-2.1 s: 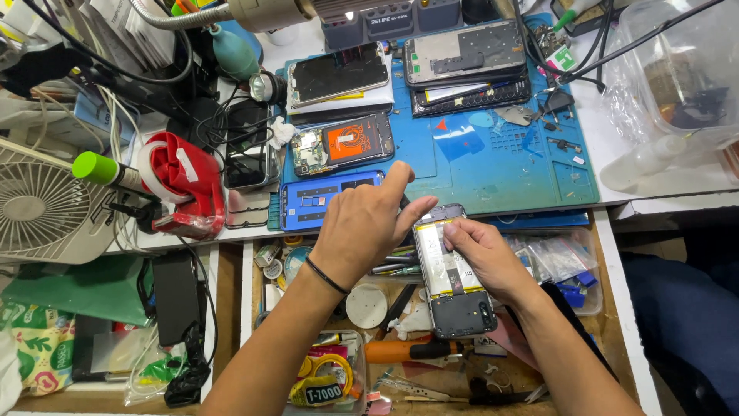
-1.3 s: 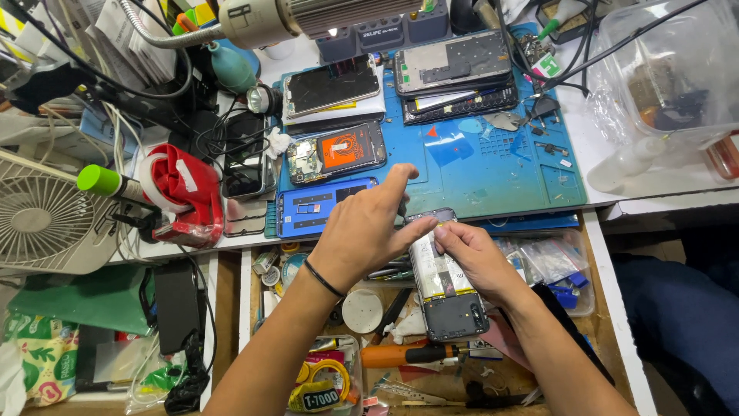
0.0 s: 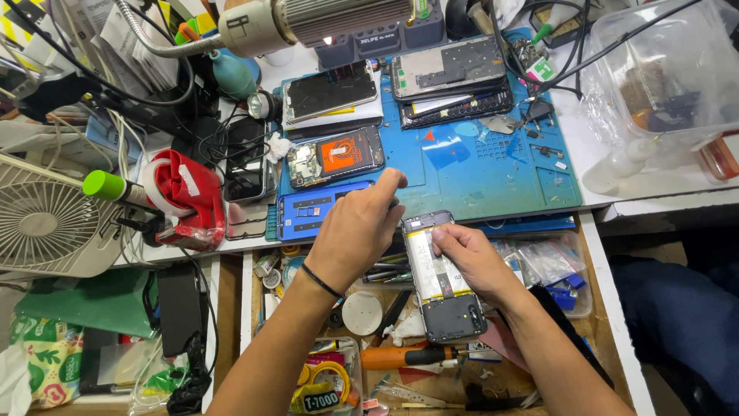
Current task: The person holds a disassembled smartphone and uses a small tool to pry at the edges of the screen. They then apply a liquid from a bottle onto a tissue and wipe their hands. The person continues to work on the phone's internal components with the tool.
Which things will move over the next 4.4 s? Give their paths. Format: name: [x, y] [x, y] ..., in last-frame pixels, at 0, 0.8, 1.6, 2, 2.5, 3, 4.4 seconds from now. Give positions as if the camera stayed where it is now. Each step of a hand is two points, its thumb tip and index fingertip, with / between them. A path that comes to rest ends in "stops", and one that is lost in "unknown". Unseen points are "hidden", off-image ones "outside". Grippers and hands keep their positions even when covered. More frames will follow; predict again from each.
small black precision screwdriver: [396, 203] [413, 220] [407, 203] [405, 206] [403, 205] hidden [416, 207]
left hand: [394, 214]/[402, 189] [425, 239]/[429, 215] [409, 209]/[415, 180] [407, 212]/[418, 185] [404, 212]/[415, 184] [417, 218]/[443, 197] [431, 224]/[426, 180]

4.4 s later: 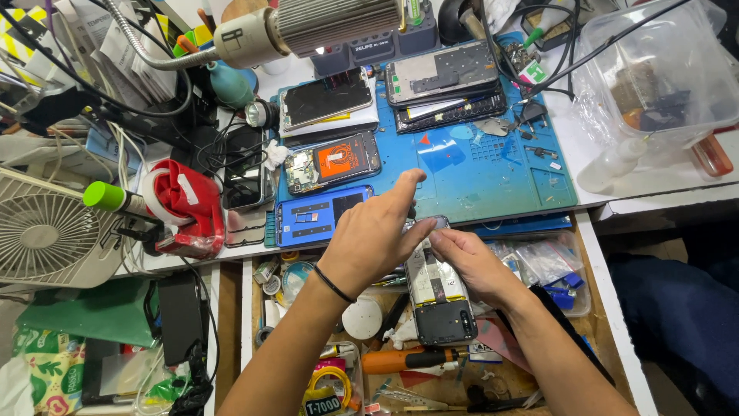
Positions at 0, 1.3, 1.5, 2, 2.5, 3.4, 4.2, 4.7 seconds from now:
small black precision screwdriver: [412, 209] [406, 199] [405, 198] [396, 206] [429, 206] [438, 194] hidden hidden
left hand: [427, 225]/[421, 182] [412, 214]/[422, 180] [406, 208]/[417, 174] [403, 213]/[401, 172] [434, 212]/[441, 178] [459, 194]/[434, 187] [454, 200]/[452, 184] [477, 208]/[466, 170]
right hand: [428, 233]/[434, 257] [427, 232]/[443, 261] [425, 231]/[440, 263] [424, 235]/[440, 266] [429, 232]/[440, 259] [435, 236]/[441, 258] [434, 224]/[433, 252] [435, 228]/[420, 245]

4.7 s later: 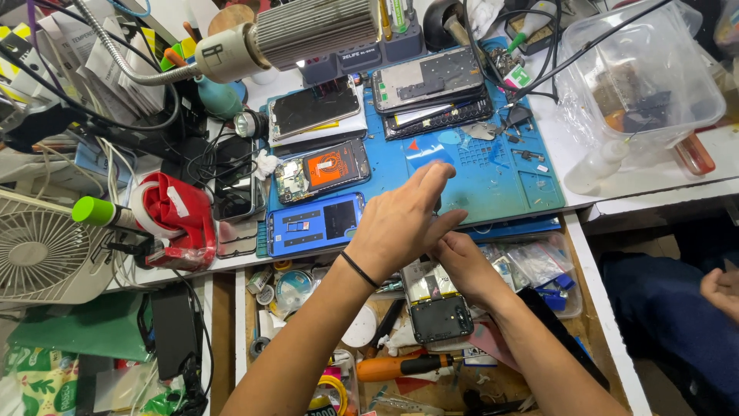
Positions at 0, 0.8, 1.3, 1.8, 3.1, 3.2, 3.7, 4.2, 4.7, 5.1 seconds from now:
opened smartphone with exposed white and yellow battery: [432, 284] [432, 284] [430, 278] [434, 281] [431, 279] [424, 279] [426, 282] [426, 290] [419, 276] [426, 274]
small black precision screwdriver: hidden [433, 204] [388, 205] [391, 236] [386, 279] [386, 279] [394, 278] [393, 277] [384, 278] [385, 279]
left hand: [463, 214]/[451, 177] [441, 210]/[436, 187] [388, 204]/[384, 181] [402, 245]/[400, 223] [416, 275]/[389, 292] [415, 276]/[388, 294] [417, 273]/[398, 292] [416, 274]/[398, 290] [411, 273]/[385, 291] [408, 269]/[394, 292]
right hand: [425, 234]/[411, 252] [423, 233]/[418, 258] [424, 231]/[431, 264] [428, 227]/[435, 257] [451, 239]/[441, 254] [485, 225]/[472, 236] [303, 213]/[317, 220] [303, 203]/[286, 183] [438, 248]/[444, 208] [426, 263]/[408, 248]

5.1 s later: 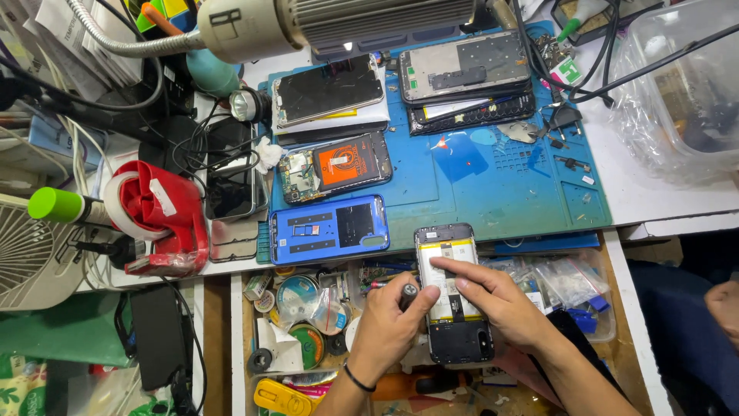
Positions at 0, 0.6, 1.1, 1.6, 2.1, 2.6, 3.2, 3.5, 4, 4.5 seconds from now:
small black precision screwdriver: [408, 297] [412, 211] [408, 212] [407, 212] [438, 214] [439, 220] [442, 210] [422, 217] [440, 219] hidden
left hand: [436, 288]/[416, 310] [413, 204]/[402, 196] [413, 210]/[407, 197] [415, 208]/[409, 199] [461, 213]/[439, 208] [466, 227]/[442, 194] [443, 219]/[460, 195] [430, 225]/[440, 194] [451, 223]/[464, 198] [460, 220]/[466, 210]

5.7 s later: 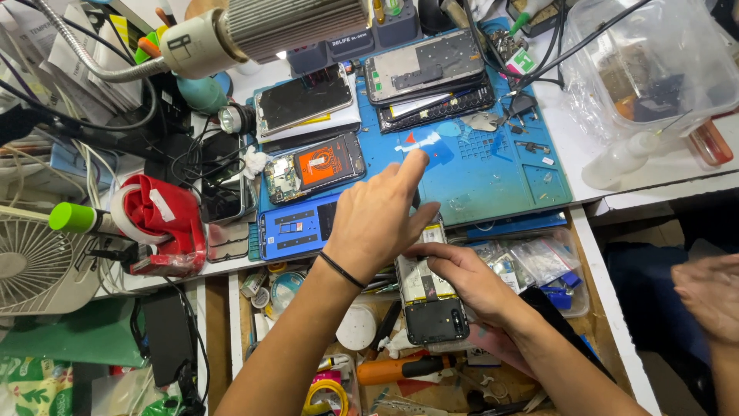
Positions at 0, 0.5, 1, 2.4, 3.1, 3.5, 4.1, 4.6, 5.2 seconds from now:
small black precision screwdriver: [416, 198] [414, 199] [413, 199] [378, 267] [384, 267] [381, 268] stops
left hand: [428, 212]/[420, 169] [425, 211]/[421, 163] [425, 212]/[427, 161] [410, 266]/[384, 280] [411, 267]/[392, 276] [410, 268]/[383, 280] stops
right hand: [432, 262]/[404, 251] [431, 262]/[404, 251] [431, 262]/[404, 249] [422, 259]/[424, 282] [330, 233]/[329, 221] [354, 175]/[331, 168] [535, 203]/[471, 190] [535, 213]/[524, 216] [638, 164]/[697, 137]

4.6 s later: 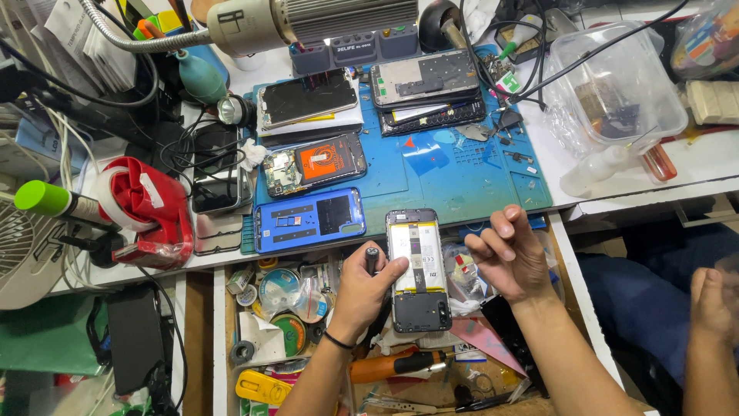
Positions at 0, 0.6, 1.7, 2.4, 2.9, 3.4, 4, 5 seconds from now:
opened smartphone with exposed white and yellow battery: [417, 270] [417, 272] [416, 274] [415, 272] [407, 240] [413, 203] stops
small black precision screwdriver: [372, 260] [374, 262] [374, 263] [374, 262] [363, 235] [396, 187] [502, 185] [466, 158]
translucent plastic squeeze bottle: [593, 171] [593, 171] [593, 171] [593, 171] [586, 184] [575, 195] [551, 201] [371, 317]
left hand: [405, 259]/[377, 272] [405, 261]/[377, 274] [406, 262]/[379, 275] [403, 260]/[376, 274] [392, 230]/[369, 248] [403, 195]/[388, 200] [477, 190]/[501, 181] [366, 344]/[363, 294]
right hand: [522, 215]/[513, 216] [611, 173]/[655, 152] [618, 222]/[572, 185] [608, 185]/[657, 181] [588, 172]/[601, 164] [581, 180]/[592, 176] [554, 191]/[563, 185] [449, 253]/[425, 253]

